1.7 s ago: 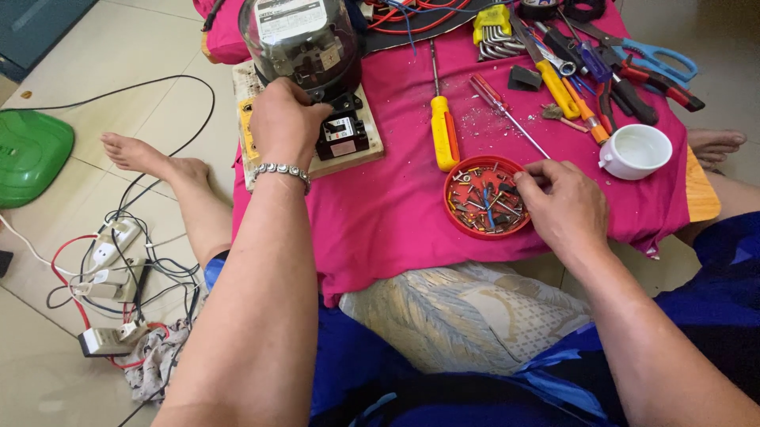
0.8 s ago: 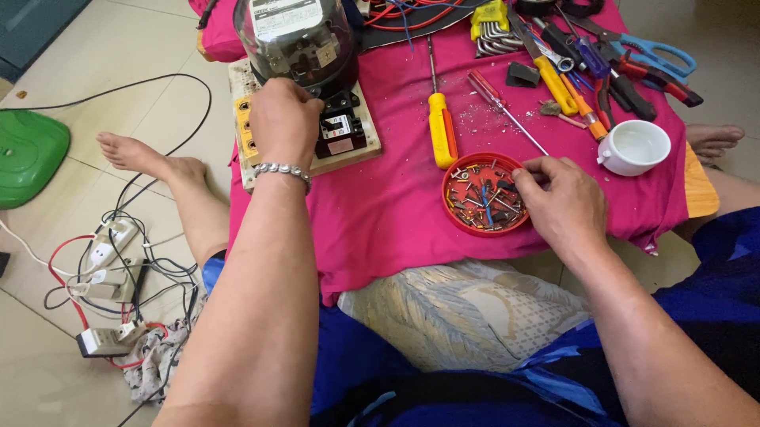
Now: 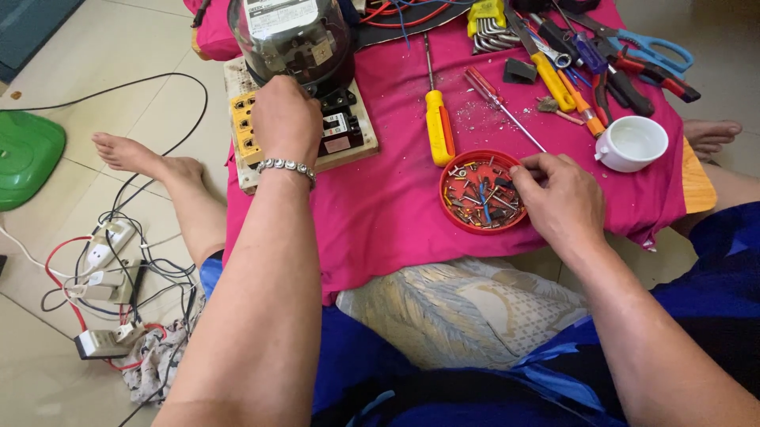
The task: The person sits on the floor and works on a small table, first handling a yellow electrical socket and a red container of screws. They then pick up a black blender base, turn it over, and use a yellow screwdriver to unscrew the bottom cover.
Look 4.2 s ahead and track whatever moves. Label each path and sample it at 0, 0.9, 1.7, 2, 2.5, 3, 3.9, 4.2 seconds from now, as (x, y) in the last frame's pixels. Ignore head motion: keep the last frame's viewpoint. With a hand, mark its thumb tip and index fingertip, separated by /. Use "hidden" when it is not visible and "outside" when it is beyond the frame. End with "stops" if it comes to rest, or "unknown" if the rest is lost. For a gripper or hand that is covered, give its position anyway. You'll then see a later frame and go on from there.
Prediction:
right hand: (517, 171)/(526, 172) (519, 169)/(526, 171) (519, 172)/(526, 171) (518, 171)/(527, 171) (533, 152)/(539, 177) (531, 151)/(544, 187) stops

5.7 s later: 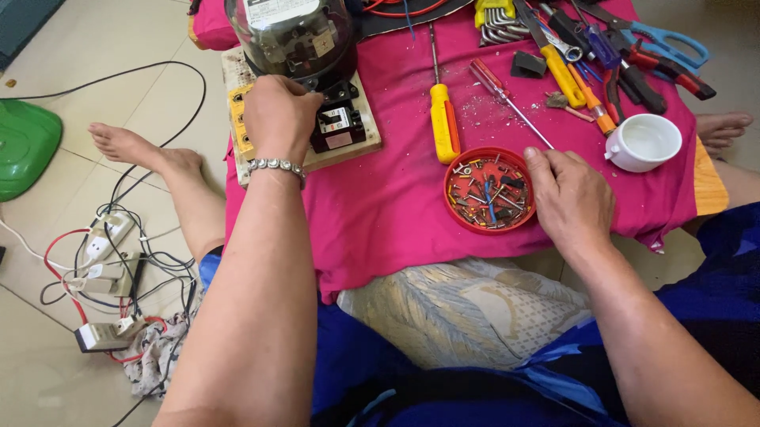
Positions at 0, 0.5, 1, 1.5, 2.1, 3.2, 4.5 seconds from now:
left hand: (315, 99)/(306, 101) (304, 101)/(303, 101) (337, 81)/(324, 82) (484, 203)/(493, 191) (456, 204)/(462, 176) (431, 216)/(449, 192) (437, 218)/(448, 189)
right hand: (533, 151)/(549, 184) (533, 152)/(546, 183) (533, 153)/(543, 178) (531, 152)/(534, 172) (528, 158)/(530, 171) (528, 191)/(493, 198) (530, 191)/(497, 184)

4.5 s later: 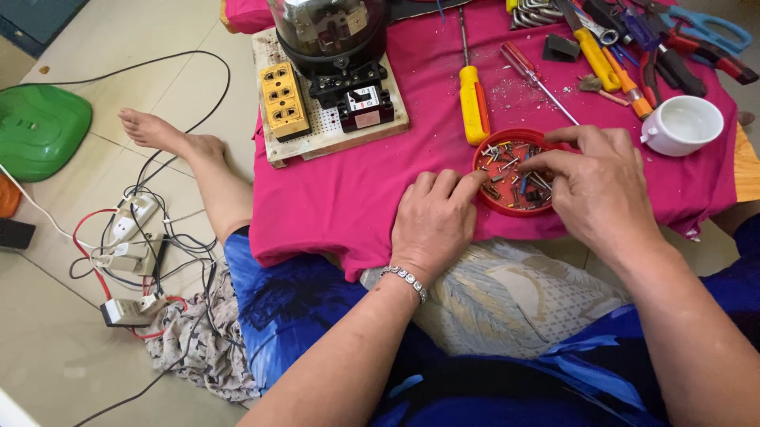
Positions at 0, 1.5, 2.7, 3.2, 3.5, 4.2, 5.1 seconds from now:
red round container of screws: (519, 172) (519, 172) (549, 147) (538, 142) (535, 149) (544, 144) (545, 137)
left hand: (467, 200)/(480, 171) (470, 202)/(483, 171) (457, 199)/(465, 138) (461, 202)/(473, 139) (462, 203)/(473, 141) (485, 199)/(479, 166) (565, 201)/(565, 192)
right hand: (565, 175)/(529, 168) (582, 189)/(523, 193) (600, 147)/(601, 128) (583, 154)/(586, 145) (581, 157)/(584, 154) (585, 148)/(587, 140) (583, 150)/(592, 138)

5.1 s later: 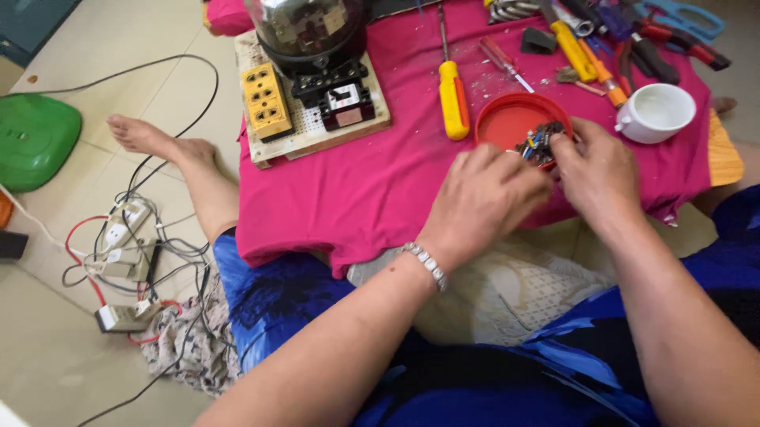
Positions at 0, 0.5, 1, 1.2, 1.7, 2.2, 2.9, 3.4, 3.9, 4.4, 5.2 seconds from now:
red round container of screws: (524, 130) (522, 137) (523, 139) (523, 142) (525, 139) (528, 120) (509, 122) (513, 125) (510, 130) (507, 131) (518, 105)
left hand: (540, 192)/(539, 183) (474, 163)/(454, 121) (456, 178)/(436, 147) (459, 179)/(433, 145) (461, 177)/(437, 143) (459, 178)/(434, 143) (458, 176)/(436, 142) (458, 182)/(430, 145) (454, 187)/(428, 151) (454, 188)/(432, 152) (450, 180)/(428, 142)
right hand: (561, 141)/(570, 130) (562, 138)/(567, 129) (560, 144)/(569, 132) (561, 144)/(576, 131) (574, 133)/(580, 111) (572, 125)/(595, 104) (533, 128)/(554, 109) (538, 131)/(567, 108) (534, 131)/(564, 111) (526, 130)/(554, 105) (561, 105)/(570, 85)

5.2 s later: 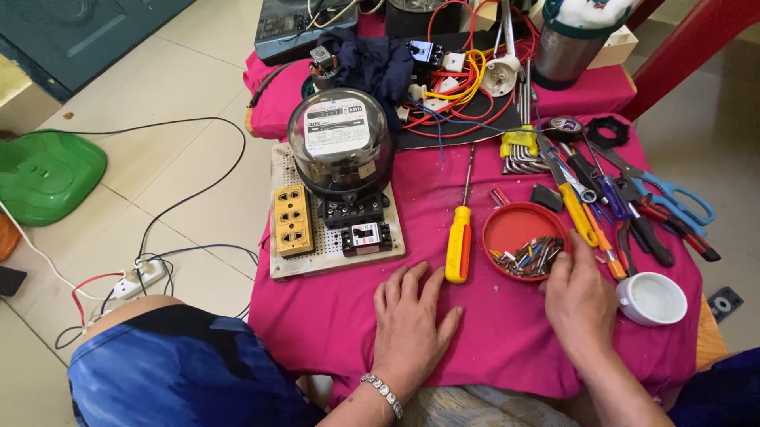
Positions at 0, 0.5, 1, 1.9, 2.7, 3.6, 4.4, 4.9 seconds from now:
red round container of screws: (525, 241) (530, 235) (551, 210) (531, 215) stops
left hand: (456, 312)/(439, 271) (457, 310)/(450, 273) (454, 283)/(446, 247) (459, 274)/(459, 235) (460, 274)/(459, 235) (456, 241)/(448, 214) (468, 138)/(445, 102) (465, 150)/(442, 113)
right hand: (566, 257)/(573, 236) (571, 253)/(578, 232) (557, 232)/(585, 204) (521, 160)/(540, 150) (523, 164)/(546, 148) (516, 123)/(522, 122) (455, 37)/(498, 2) (453, 10)/outside

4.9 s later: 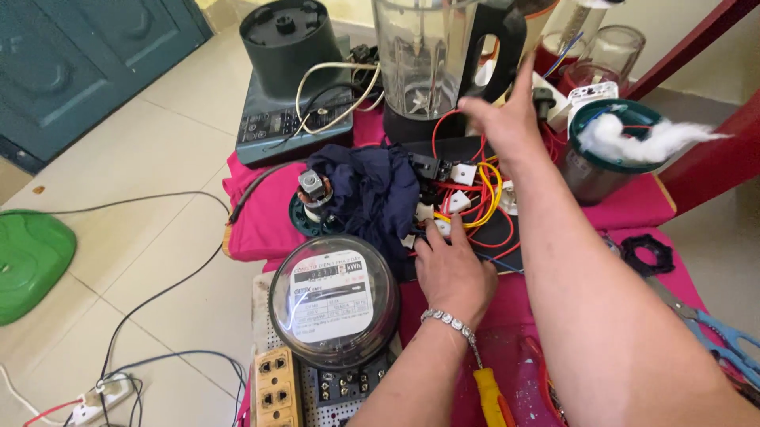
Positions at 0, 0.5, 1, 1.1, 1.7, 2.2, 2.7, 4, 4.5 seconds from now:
glass blender jar with black base and handle: (430, 65) (434, 72) (464, 69) (458, 70) (434, 104) (459, 103) (494, 152) (455, 296) (472, 314)
left hand: (480, 265)/(452, 217) (479, 268)/(451, 217) (455, 212)/(439, 197) (440, 154)/(411, 152) (433, 176)/(383, 158) (460, 218)/(397, 185) (470, 368)/(411, 261) outside outside
right hand: (468, 107)/(533, 51) (480, 88)/(496, 61) (497, 142)/(524, 98) (478, 147)/(513, 108) (461, 147)/(481, 131) (502, 204)/(509, 152) (564, 400)/(597, 320) outside outside

